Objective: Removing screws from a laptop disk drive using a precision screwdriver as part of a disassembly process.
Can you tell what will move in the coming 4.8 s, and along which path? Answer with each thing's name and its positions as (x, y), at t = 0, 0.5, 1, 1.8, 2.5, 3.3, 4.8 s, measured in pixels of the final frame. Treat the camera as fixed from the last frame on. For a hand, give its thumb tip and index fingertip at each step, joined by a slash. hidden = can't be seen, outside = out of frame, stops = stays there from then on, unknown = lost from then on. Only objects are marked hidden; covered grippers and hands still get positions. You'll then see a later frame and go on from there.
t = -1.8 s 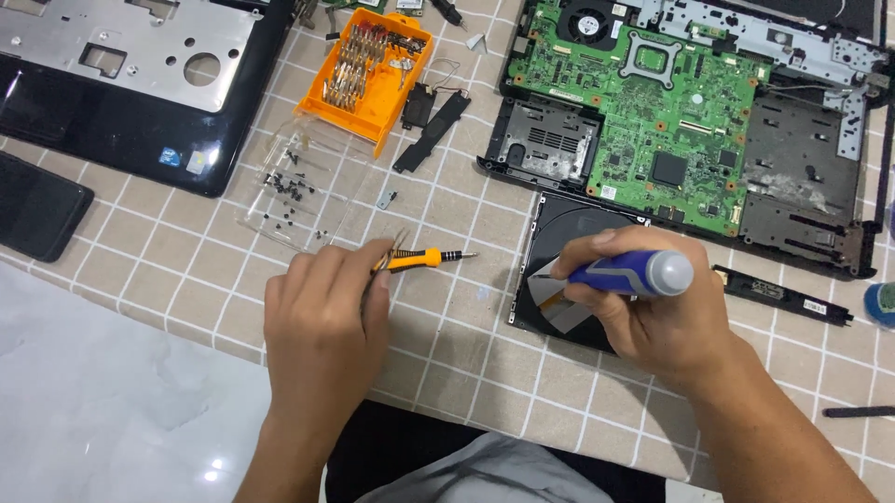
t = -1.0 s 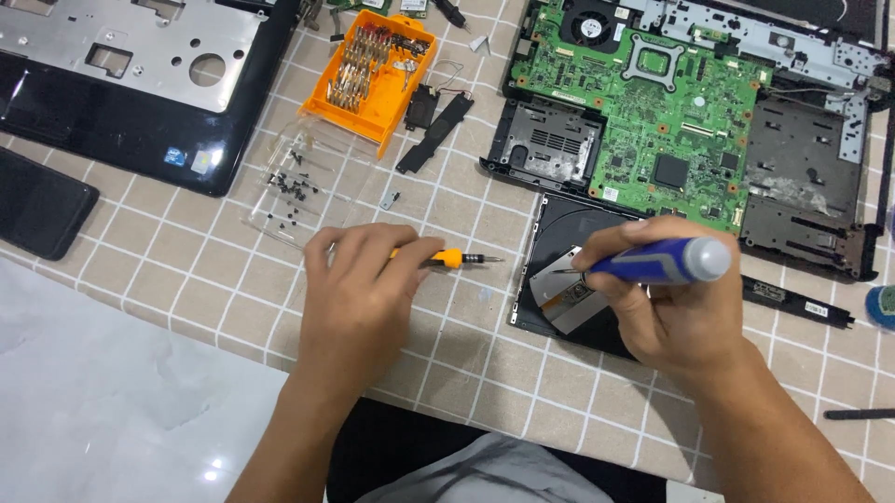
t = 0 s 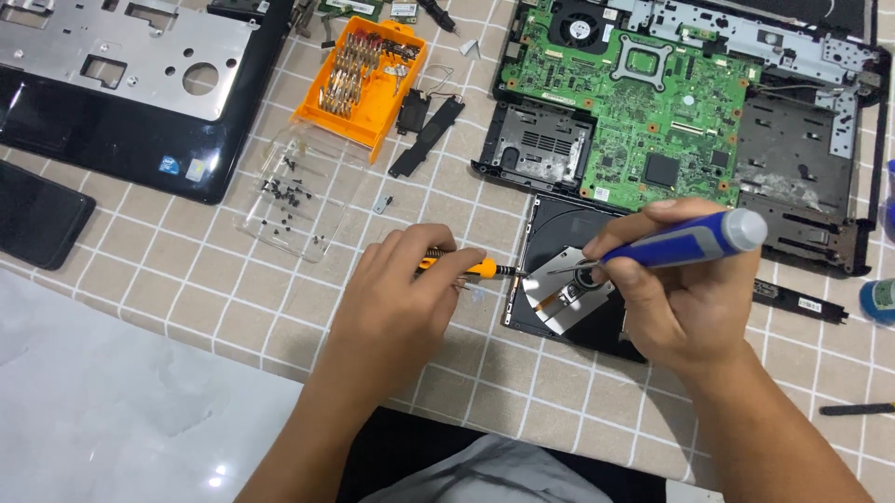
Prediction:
blue and gray screwdriver: (660, 249) (694, 246) (682, 258) (674, 265) (685, 260) (702, 256) (688, 250)
orange and black precision screwdriver: (464, 264) (462, 277) (470, 281) (469, 293) (446, 234) (466, 286) (477, 293)
metal tweezers: (459, 285) (453, 297) (446, 309) hidden hidden hidden hidden
left hand: (445, 279)/(475, 253) (451, 289)/(471, 262) (463, 294)/(477, 278) (480, 293)/(473, 289) (460, 247)/(463, 223) (463, 304)/(447, 283) (478, 306)/(464, 289)
right hand: (619, 266)/(661, 217) (655, 254)/(711, 211) (647, 269)/(698, 222) (637, 275)/(691, 227) (647, 272)/(702, 226) (671, 264)/(741, 217) (666, 271)/(719, 194)

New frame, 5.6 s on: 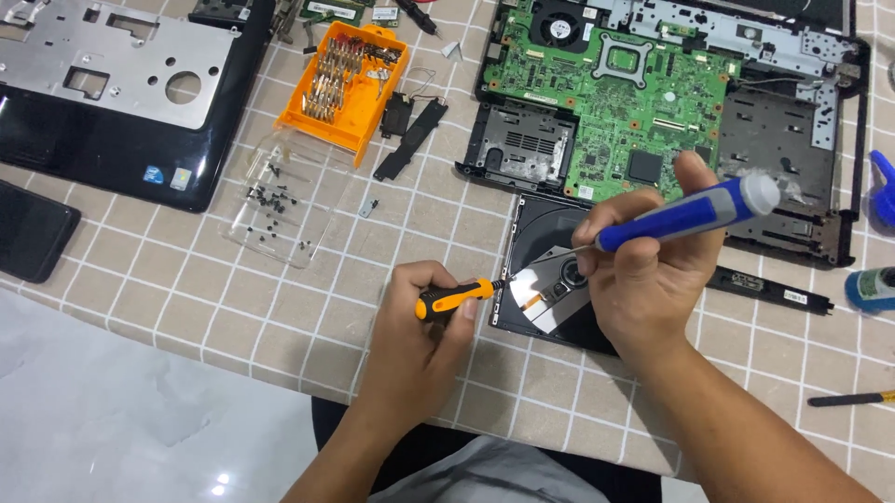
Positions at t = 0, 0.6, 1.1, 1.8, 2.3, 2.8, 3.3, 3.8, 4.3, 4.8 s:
blue and gray screwdriver: (652, 226) (617, 258) (601, 259) (592, 257) stops
right hand: (643, 250)/(681, 166) (596, 289)/(637, 199) (579, 294)/(614, 204) (569, 296)/(603, 205) (567, 294)/(601, 207) (564, 297)/(599, 207) (562, 297)/(597, 210) (561, 295)/(597, 209) (569, 293)/(605, 204) (569, 292)/(600, 205)

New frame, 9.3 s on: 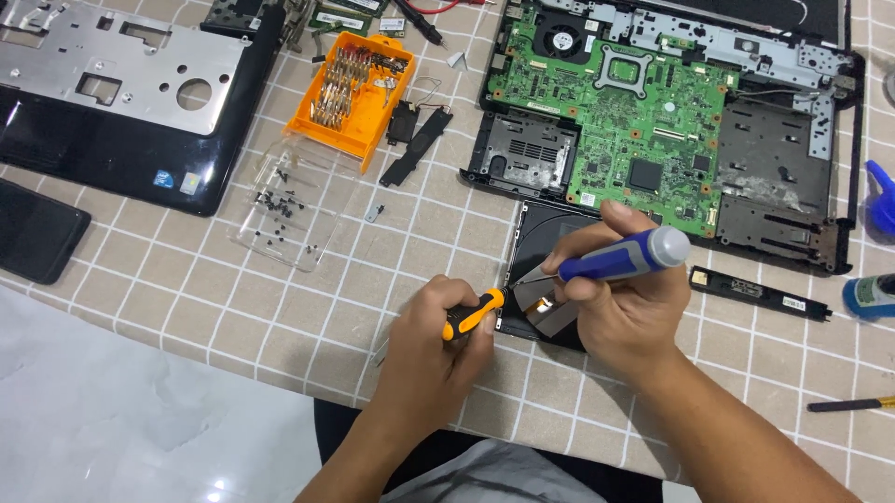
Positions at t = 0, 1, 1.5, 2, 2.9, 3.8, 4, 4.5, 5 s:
blue and gray screwdriver: (598, 263) (605, 262) (601, 265) (596, 265) (590, 264) (590, 260) (590, 260) (579, 259) (566, 251)
right hand: (579, 294)/(609, 212) (583, 292)/(620, 210) (578, 295)/(612, 215) (574, 298)/(606, 215) (567, 298)/(597, 217) (571, 293)/(595, 212) (572, 292)/(596, 212) (558, 294)/(577, 210) (536, 280)/(646, 190)

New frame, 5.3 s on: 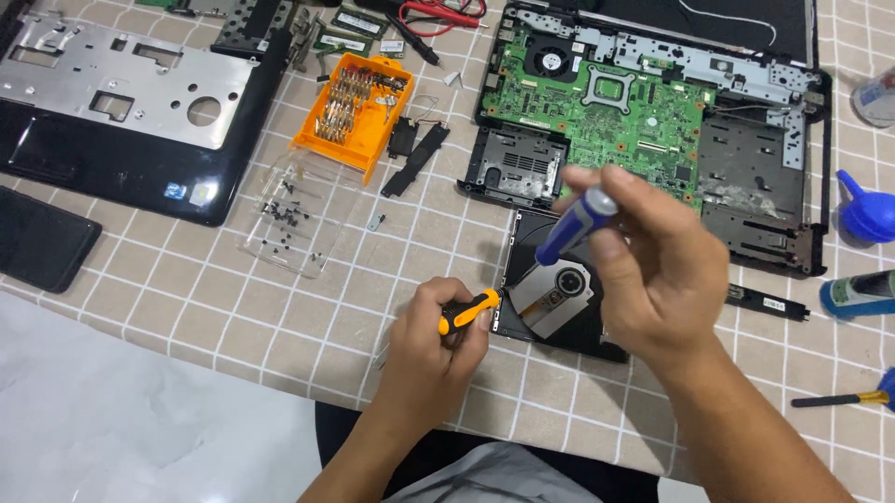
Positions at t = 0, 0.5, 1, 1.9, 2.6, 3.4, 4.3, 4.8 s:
blue and gray screwdriver: (559, 239) (562, 252) (545, 248) (538, 254) (546, 257) (553, 259) (547, 257) (553, 253)
right hand: (592, 234)/(608, 179) (577, 246)/(620, 224) (569, 233)/(597, 223) (553, 236)/(595, 230) (563, 233)/(606, 224) (562, 242)/(612, 227) (587, 245)/(596, 238) (576, 235)/(612, 231)

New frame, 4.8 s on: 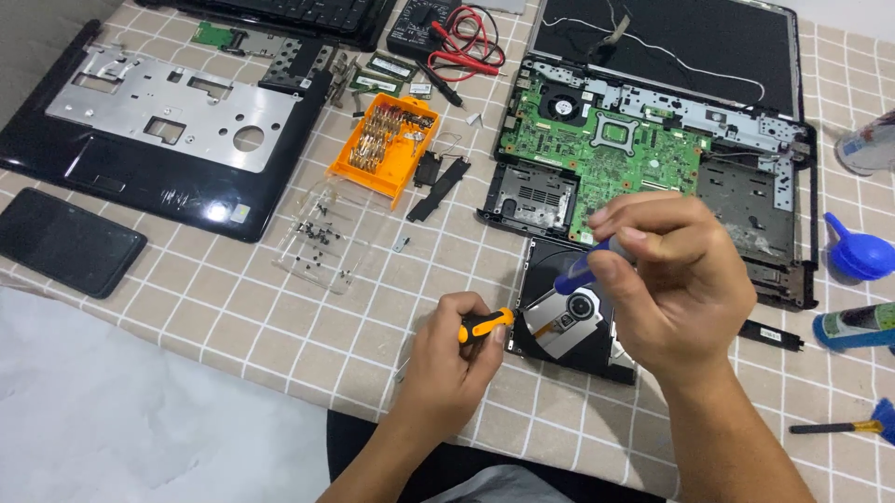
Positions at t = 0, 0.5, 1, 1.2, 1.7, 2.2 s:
blue and gray screwdriver: (578, 274) (582, 276) (579, 278) (566, 278) (574, 276) (725, 316)
orange and black precision screwdriver: (488, 324) (488, 325) (487, 324) (488, 326) (486, 324) (466, 295)
left hand: (498, 337)/(488, 318) (498, 336)/(488, 319) (498, 337)/(487, 319) (498, 337)/(487, 318) (497, 335)/(484, 317) (471, 318)/(462, 292)
right hand: (598, 259)/(629, 256) (578, 283)/(626, 260) (570, 286)/(616, 261) (587, 280)/(599, 254) (567, 288)/(599, 243) (715, 336)/(747, 357)

